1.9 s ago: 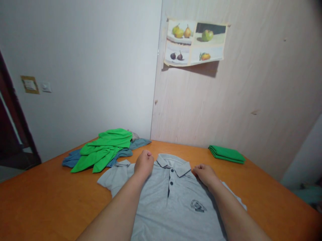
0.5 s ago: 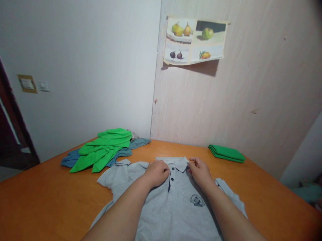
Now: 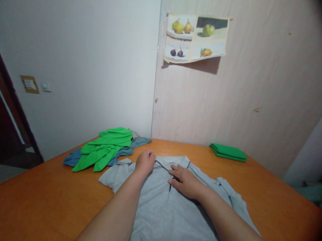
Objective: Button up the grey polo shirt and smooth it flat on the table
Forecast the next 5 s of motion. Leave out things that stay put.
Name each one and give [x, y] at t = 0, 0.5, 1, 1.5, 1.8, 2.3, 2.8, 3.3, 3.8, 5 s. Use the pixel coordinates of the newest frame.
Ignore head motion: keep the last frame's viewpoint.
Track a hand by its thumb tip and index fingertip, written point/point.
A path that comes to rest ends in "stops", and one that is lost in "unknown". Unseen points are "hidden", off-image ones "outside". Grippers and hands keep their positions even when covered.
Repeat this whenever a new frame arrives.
left hand: [153, 155]/[155, 157] [158, 160]/[160, 159] [171, 168]/[168, 163] [171, 172]/[167, 164] [174, 174]/[175, 166] [179, 177]/[177, 168] [180, 178]/[178, 168] [183, 185]/[180, 171] stops
right hand: [170, 181]/[168, 171] [173, 172]/[171, 172] [199, 160]/[198, 158] [201, 165]/[201, 165] [196, 169]/[196, 169] [200, 163]/[198, 160] [188, 168]/[186, 164] [187, 170]/[188, 163] [193, 167]/[193, 163] unknown

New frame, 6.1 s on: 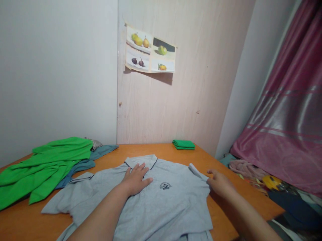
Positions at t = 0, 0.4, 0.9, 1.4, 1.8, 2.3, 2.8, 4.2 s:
grey polo shirt: [143, 201] [143, 200] [144, 200] [144, 200] [144, 201] [159, 198] [159, 196] [149, 189]
left hand: [152, 180]/[148, 170] [152, 180]/[148, 170] [153, 179]/[149, 170] [153, 180]/[150, 170] [157, 179]/[153, 169] [126, 171]/[127, 165] [109, 178]/[106, 177] [85, 158]/[84, 158]
right hand: [209, 180]/[207, 173] [197, 173]/[195, 170] [182, 176]/[185, 170] [168, 175]/[173, 167] unknown

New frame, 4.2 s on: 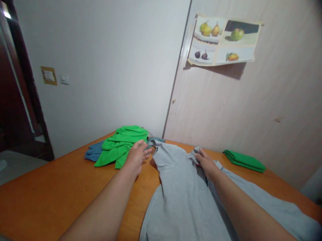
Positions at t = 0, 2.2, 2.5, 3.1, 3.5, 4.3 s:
grey polo shirt: [202, 197] [205, 204] [206, 205] [203, 207] [202, 207] [198, 203]
left hand: [148, 144]/[146, 143] [157, 164]/[158, 161] [157, 166]/[150, 164] [149, 159]/[140, 165] [148, 158]/[140, 163] [166, 158]/[161, 158]

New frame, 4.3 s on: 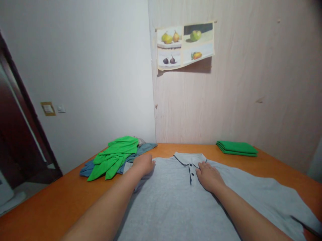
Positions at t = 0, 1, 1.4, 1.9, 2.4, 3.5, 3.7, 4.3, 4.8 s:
grey polo shirt: [190, 199] [191, 192] [191, 194] stops
left hand: [154, 162]/[151, 163] [177, 153]/[175, 154] [166, 151]/[165, 154] [157, 159]/[155, 160] [168, 157]/[169, 159] [181, 161]/[178, 156] [181, 161]/[178, 156] [168, 152]/[169, 151] [167, 158]/[168, 158]
right hand: [198, 170]/[200, 164] [197, 171]/[194, 161] [196, 171]/[193, 164] stops

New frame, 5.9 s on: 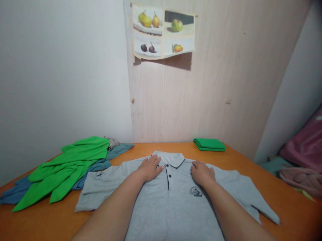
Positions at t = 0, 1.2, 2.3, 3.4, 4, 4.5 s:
grey polo shirt: [169, 200] [167, 194] [167, 194] [167, 195] stops
left hand: [163, 168]/[161, 159] [177, 156]/[183, 152] [181, 161]/[183, 161] [188, 168]/[187, 160] [183, 161]/[184, 157] unknown
right hand: [194, 166]/[192, 163] [204, 158]/[200, 159] [199, 163]/[197, 159] [199, 167]/[198, 161] [191, 164]/[188, 164] [196, 163]/[194, 167]

